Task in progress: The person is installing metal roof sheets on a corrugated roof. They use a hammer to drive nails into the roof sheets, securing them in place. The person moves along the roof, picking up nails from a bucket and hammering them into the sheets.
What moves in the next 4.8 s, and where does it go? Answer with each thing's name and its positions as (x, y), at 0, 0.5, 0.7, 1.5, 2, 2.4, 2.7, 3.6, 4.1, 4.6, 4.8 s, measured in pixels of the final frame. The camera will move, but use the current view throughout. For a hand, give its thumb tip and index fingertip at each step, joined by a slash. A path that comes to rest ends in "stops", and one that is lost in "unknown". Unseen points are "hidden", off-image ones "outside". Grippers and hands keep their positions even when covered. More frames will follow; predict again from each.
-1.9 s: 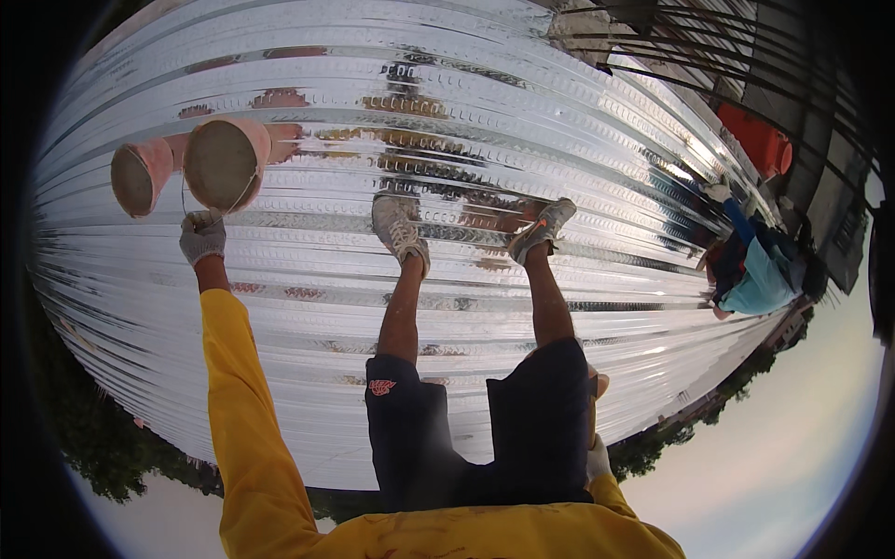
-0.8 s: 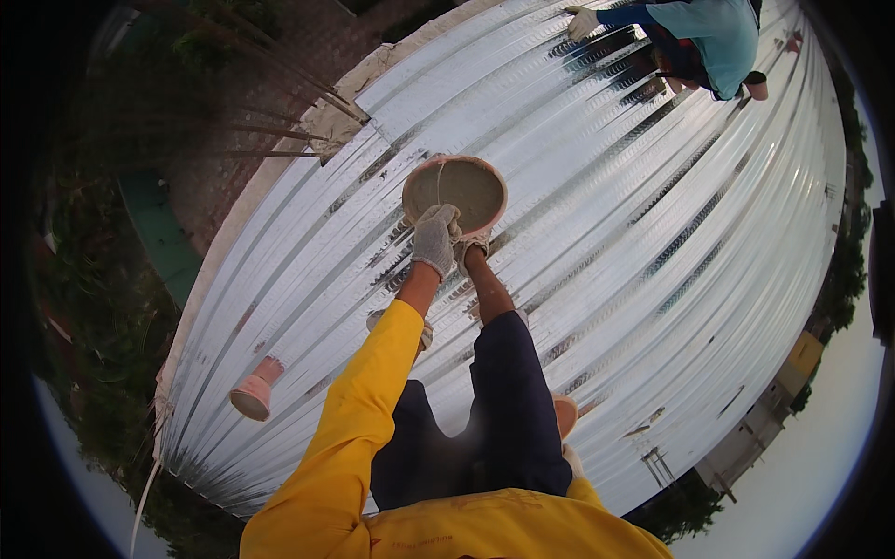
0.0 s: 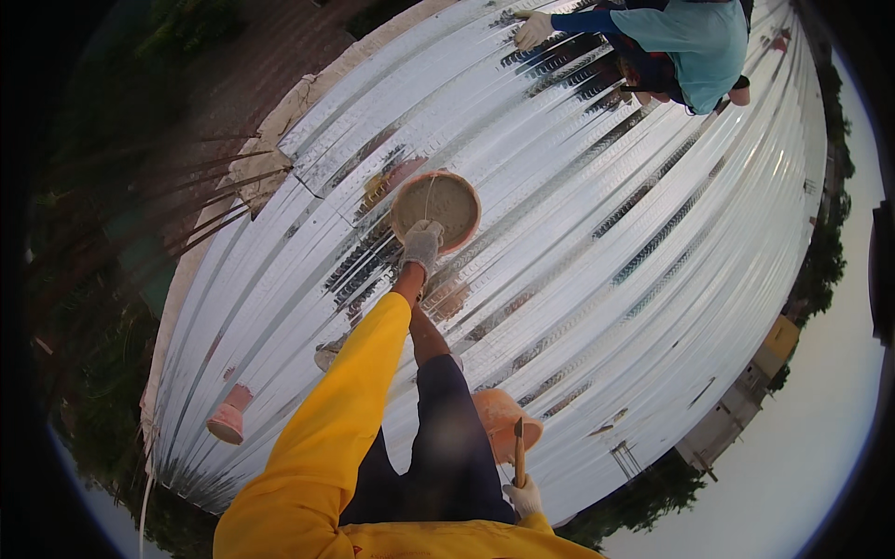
pink bucket of mortar: (227, 421) (227, 421) (227, 421) (227, 421) (227, 421) (227, 421) (227, 421) (231, 424) (248, 437) (335, 420) (359, 405)
orange bucket with wire handle: (503, 423) (511, 416) (501, 421) (466, 451) (479, 450) hidden hidden (437, 505) (424, 495) stops
wooden-handled hatchet hammer: (519, 451) (530, 434) (521, 438) (481, 460) (490, 468) (494, 464) (497, 461) (444, 522) (440, 518) stops
small metal nail: hidden hidden hidden hidden (301, 423) (286, 446) (276, 461) hidden hidden hidden hidden
left hand: (438, 223)/(440, 228) (332, 355)/(336, 356) (301, 390)/(304, 392) (298, 445)/(300, 444) (311, 436)/(315, 435) (309, 467)/(313, 466) (281, 465)/(284, 465) (251, 442)/(246, 434) (256, 466)/(254, 465) (339, 439)/(337, 434) (366, 419)/(363, 414)
right hand: (505, 485)/(515, 482) (513, 470)/(523, 465) (502, 471)/(510, 463) (477, 492)/(489, 484) (490, 493)/(500, 488) (488, 480)/(496, 476) (490, 491)/(497, 487) (440, 541)/(445, 540) (428, 539)/(434, 537) (420, 534)/(427, 533) (420, 536)/(426, 535)

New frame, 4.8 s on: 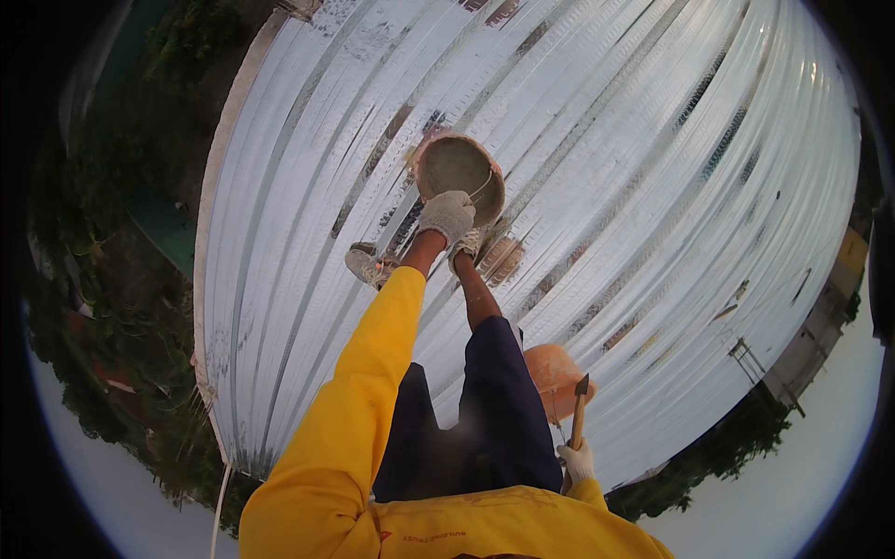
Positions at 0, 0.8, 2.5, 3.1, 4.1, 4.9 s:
pink bucket of mortar: (459, 179) (461, 173) (477, 175) stops
orange bucket with wire handle: (555, 382) (561, 355) (366, 276) (383, 265) (340, 263) (340, 257)
wooden-handled hatchet hammer: (579, 412) (580, 391) (343, 302) (360, 284) (287, 300) (233, 168)
small metal nail: hidden hidden (221, 425) hidden hidden (226, 145)
left hand: (472, 209)/(465, 209) (457, 224)/(453, 224) (220, 428)/(223, 430) (155, 338)/(157, 337) (143, 268)/(144, 269) (226, 149)/(227, 147)
right hand: (560, 447)/(568, 445) (563, 427)/(569, 424) (331, 336)/(342, 332) (345, 314)/(360, 310) (264, 301)/(284, 300) (218, 183)/(243, 170)

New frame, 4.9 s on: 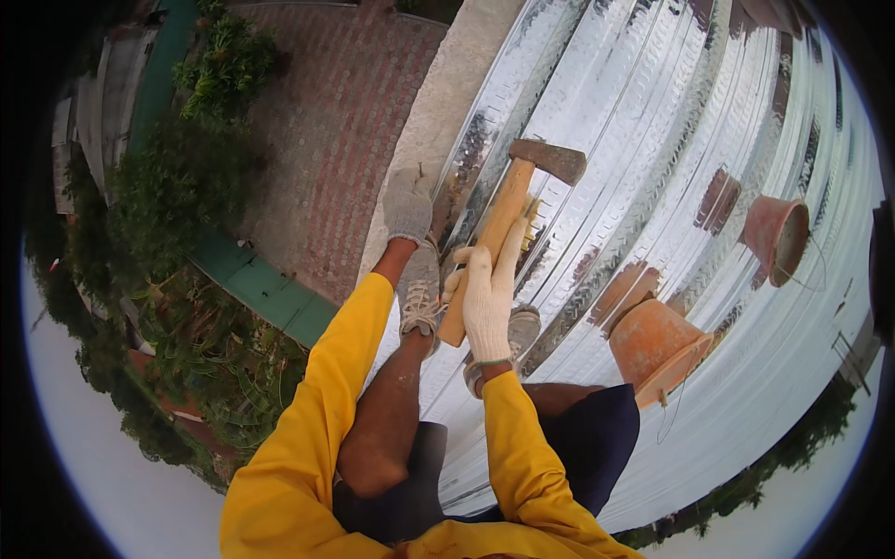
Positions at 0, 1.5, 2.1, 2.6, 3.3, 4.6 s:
wooden-handled hatchet hammer: (503, 221) (478, 175) (548, 94) (557, 92) (551, 89) (552, 98)
small metal nail: (420, 170) hidden (522, 43) stops
left hand: (423, 178)/(419, 174) (521, 39)/(518, 38) (523, 45)/(523, 40) (519, 48)/(524, 42) stops
right hand: (477, 253)/(517, 225) (459, 208)/(491, 183) (522, 123)/(526, 126) (522, 120)/(531, 120) (525, 119)/(541, 119) (520, 124)/(533, 125)

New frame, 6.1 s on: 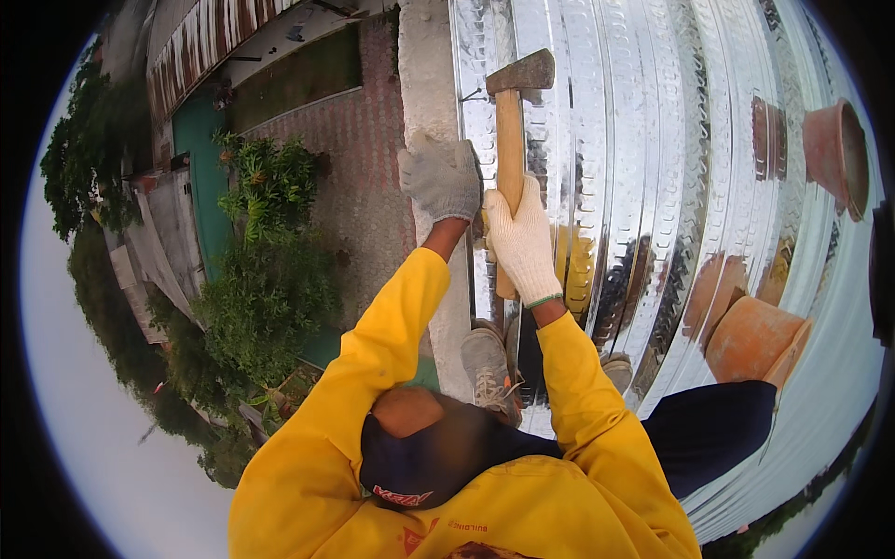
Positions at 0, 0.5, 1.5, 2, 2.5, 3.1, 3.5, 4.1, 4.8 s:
wooden-handled hatchet hammer: (510, 154) (510, 143) (685, 118) (646, 112) (590, 123) (509, 150) (510, 160) (579, 116) (495, 161)
right hand: (496, 189)/(516, 179) (497, 188)/(517, 176) (586, 140)/(604, 143) (550, 149)/(572, 148) (507, 181)/(535, 168) (499, 200)/(518, 182) (494, 206)/(513, 195) (530, 171)/(553, 156) (496, 193)/(513, 185)

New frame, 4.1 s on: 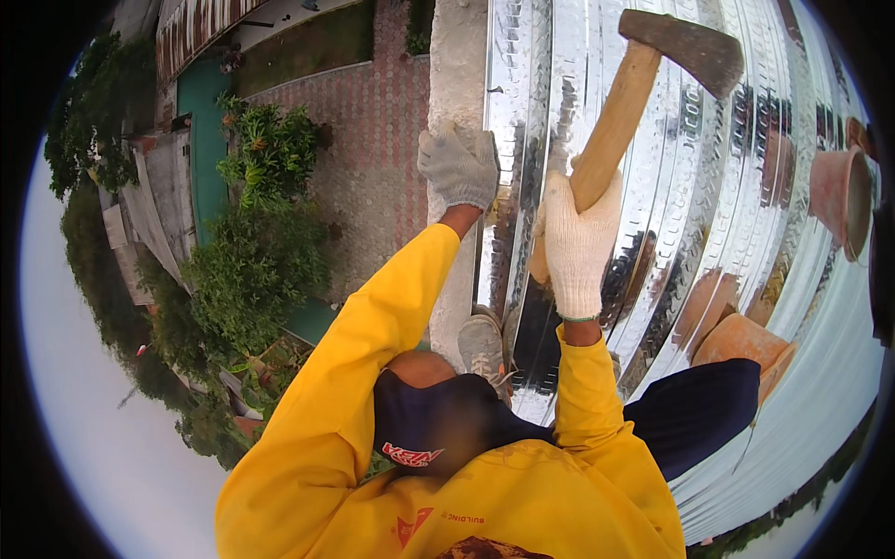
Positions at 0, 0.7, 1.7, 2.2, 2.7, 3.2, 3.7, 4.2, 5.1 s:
wooden-handled hatchet hammer: (615, 126) (523, 153) (520, 147) (558, 130) (617, 114) (682, 143) (517, 158) (536, 144) (581, 128)
left hand: (487, 135)/(452, 125) (492, 136)/(459, 126) (489, 141)/(455, 128) (488, 133)/(451, 121) (488, 137)/(452, 124) (487, 135)/(451, 119) (491, 137)/(456, 123) (490, 134)/(456, 125) (447, 342)/(440, 331)
right hand: (560, 170)/(583, 160) (520, 185)/(536, 180) (503, 196)/(516, 186) (522, 186)/(533, 180) (546, 171)/(556, 163) (538, 165)/(547, 161) (501, 201)/(508, 197) (510, 213)/(515, 209) (570, 180)/(580, 156)

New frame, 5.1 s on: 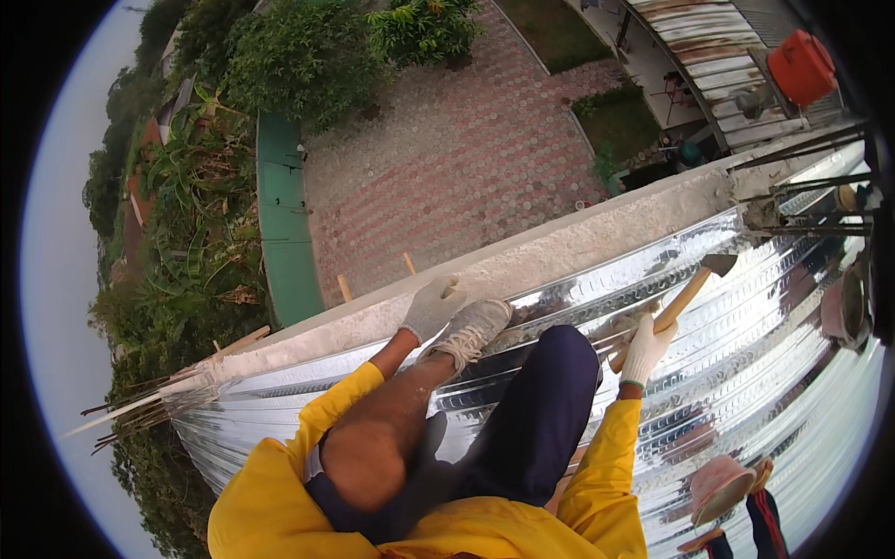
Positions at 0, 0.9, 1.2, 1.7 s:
wooden-handled hatchet hammer: (681, 302) (659, 287) (668, 294) (605, 339)
left hand: (465, 295)/(459, 282) (424, 425)/(430, 423) (408, 460)/(413, 461) (288, 422)/(292, 413)
right hand: (648, 313)/(660, 310) (633, 308)/(645, 303) (636, 309)/(645, 307) (588, 368)/(603, 354)

